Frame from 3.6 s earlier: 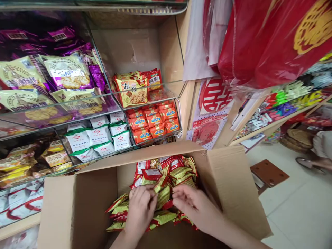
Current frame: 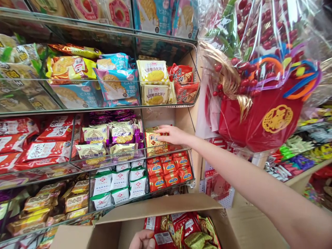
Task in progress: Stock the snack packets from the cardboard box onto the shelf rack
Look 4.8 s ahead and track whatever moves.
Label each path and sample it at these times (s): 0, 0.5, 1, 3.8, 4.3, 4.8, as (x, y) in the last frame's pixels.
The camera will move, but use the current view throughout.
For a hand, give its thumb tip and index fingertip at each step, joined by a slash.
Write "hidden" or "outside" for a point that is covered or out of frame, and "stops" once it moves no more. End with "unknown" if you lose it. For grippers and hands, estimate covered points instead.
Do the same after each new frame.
cardboard box: (163, 227) (163, 227) (163, 227) hidden hidden (174, 229)
red and gold snack packet: hidden hidden (165, 234) (169, 130) (169, 133) (172, 134)
right hand: (159, 139)/(155, 134) (158, 139)/(153, 130) (176, 127)/(175, 128) (165, 134)/(168, 126) (164, 134)/(166, 129) (169, 131)/(166, 122)

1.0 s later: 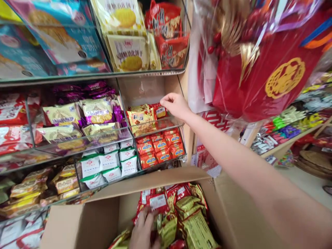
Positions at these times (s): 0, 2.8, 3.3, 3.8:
cardboard box: (153, 216) hidden hidden (162, 202)
red and gold snack packet: (157, 204) (157, 110) (158, 113) (161, 113)
right hand: (161, 103)/(161, 105) (153, 113)/(156, 105) (152, 114)/(154, 109) (157, 110)/(153, 100)

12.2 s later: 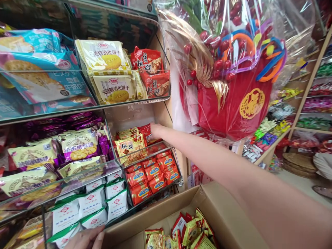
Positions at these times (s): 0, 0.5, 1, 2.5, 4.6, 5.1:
gold and red walnut cookie packet: hidden hidden hidden (157, 232) (125, 122) (125, 124)

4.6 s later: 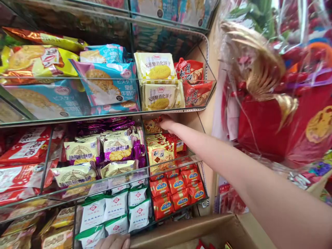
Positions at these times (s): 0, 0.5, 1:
right hand: (156, 126)/(157, 122) (155, 128)/(157, 119) (157, 117)/(161, 118)

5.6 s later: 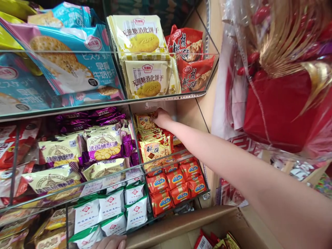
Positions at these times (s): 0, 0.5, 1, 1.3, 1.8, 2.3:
right hand: (150, 120)/(154, 115) (148, 118)/(156, 110) (149, 111)/(155, 108) (171, 143)/(168, 139) outside outside

